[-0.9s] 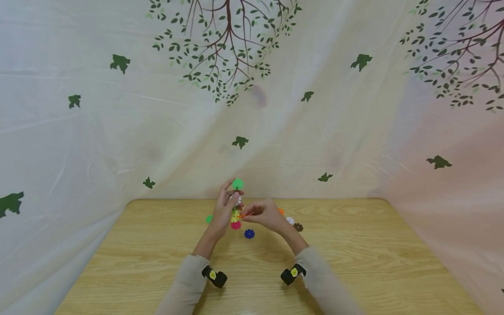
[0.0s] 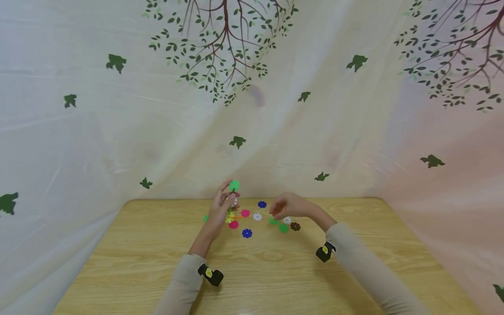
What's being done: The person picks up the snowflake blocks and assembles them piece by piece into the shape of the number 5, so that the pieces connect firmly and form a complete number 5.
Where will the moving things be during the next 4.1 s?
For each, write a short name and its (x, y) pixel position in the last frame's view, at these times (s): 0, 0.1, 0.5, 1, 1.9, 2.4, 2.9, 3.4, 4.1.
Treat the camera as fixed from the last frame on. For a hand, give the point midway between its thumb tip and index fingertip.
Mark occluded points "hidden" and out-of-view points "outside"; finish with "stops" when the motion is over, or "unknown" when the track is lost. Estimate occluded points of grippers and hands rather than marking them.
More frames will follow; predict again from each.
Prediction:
brown snowflake block: (295, 226) (295, 226) (295, 226) (295, 226) (294, 226) (293, 227) (271, 219) (251, 215) (242, 216)
right hand: (274, 217) (282, 217) (298, 221) (296, 225) (296, 226) (294, 225) (272, 217) (252, 213) (243, 214)

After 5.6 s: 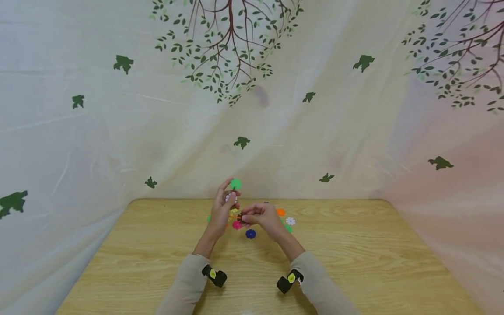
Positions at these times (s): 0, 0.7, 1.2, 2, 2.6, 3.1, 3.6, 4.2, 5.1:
multicolored snowflake block assembly: (233, 200) (234, 198) (244, 192) (243, 190) (243, 193) (244, 194) (241, 194) (240, 193) (235, 191)
orange snowflake block: (238, 215) (240, 213) (246, 203) hidden hidden hidden hidden hidden hidden
brown snowflake block: (242, 218) (248, 212) (249, 207) (245, 205) (242, 210) (242, 211) (243, 210) (244, 208) (242, 204)
blue snowflake block: (250, 234) (250, 234) (250, 234) (250, 234) (250, 234) (250, 234) (250, 234) (254, 232) (250, 212)
left hand: (234, 185) (237, 188) (244, 194) (242, 191) (240, 194) (241, 196) (241, 196) (240, 196) (235, 193)
right hand: (243, 214) (249, 209) (254, 204) (249, 203) (256, 221) (252, 233) (251, 233) (255, 232) (253, 212)

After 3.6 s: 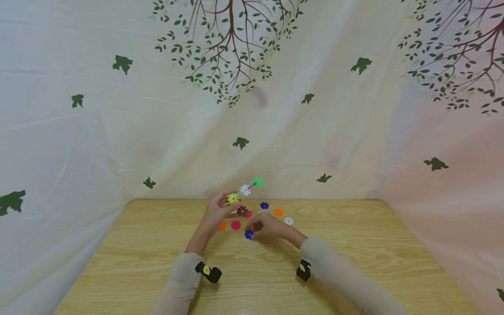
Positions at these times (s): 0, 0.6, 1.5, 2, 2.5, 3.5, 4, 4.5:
multicolored snowflake block assembly: (240, 195) (239, 193) (233, 191) stops
blue snowflake block: (249, 234) (252, 233) (249, 212) (248, 208) (249, 207) (247, 207) (243, 208) (243, 212)
right hand: (249, 234) (253, 233) (251, 213) (251, 209) (251, 209) (250, 210) (245, 211) (251, 214)

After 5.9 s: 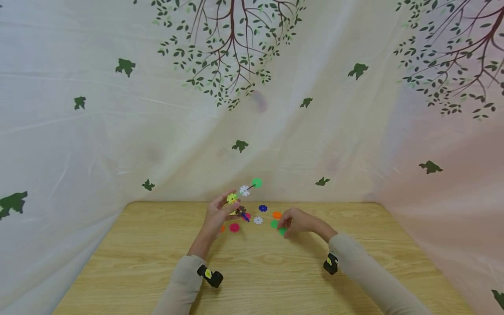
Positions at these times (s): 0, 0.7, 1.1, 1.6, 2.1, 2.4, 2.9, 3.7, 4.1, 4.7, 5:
blue snowflake block: (245, 217) (245, 216) (245, 217) (244, 216) (242, 214) (242, 212) (243, 210) (244, 208) (246, 206) (242, 210) (240, 213)
green snowflake block: (283, 231) (283, 229) (282, 230) (266, 222) (255, 215) (252, 216) (251, 214) (250, 211) (252, 209) (248, 215) (243, 220)
right hand: (282, 232) (282, 230) (281, 231) (265, 220) (256, 214) (254, 215) (253, 213) (252, 210) (254, 207) (250, 212) (246, 215)

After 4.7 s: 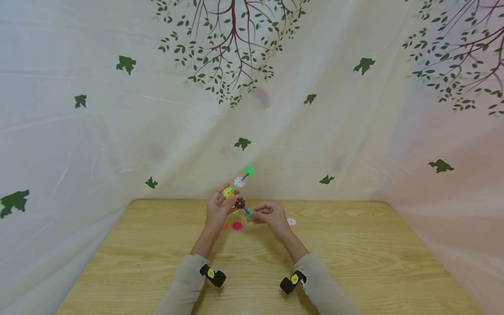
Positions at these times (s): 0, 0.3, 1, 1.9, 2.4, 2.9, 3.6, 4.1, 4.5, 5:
multicolored snowflake block assembly: (234, 188) (235, 190) (239, 192) (238, 192) (239, 193) (241, 194) (241, 195) stops
blue snowflake block: (245, 210) (243, 213) (231, 213) (229, 213) (228, 212) (229, 212) (230, 214) (232, 214) stops
green snowflake block: (250, 215) (246, 220) (232, 222) (229, 222) (229, 221) (230, 222) (231, 223) (231, 224) stops
white snowflake block: (291, 221) (291, 221) (291, 221) (291, 221) (291, 222) (289, 224) (281, 226) (256, 220) (246, 223) (245, 224)
right hand: (253, 211) (248, 215) (239, 219) (292, 218) (291, 221) (290, 223) (280, 225) (257, 219) (246, 222) (246, 224)

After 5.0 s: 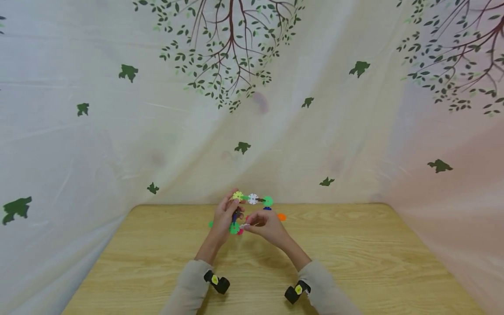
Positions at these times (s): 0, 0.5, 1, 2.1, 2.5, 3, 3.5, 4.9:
right hand: (246, 226) (245, 229) (244, 230) (244, 228) (254, 223) (280, 215) stops

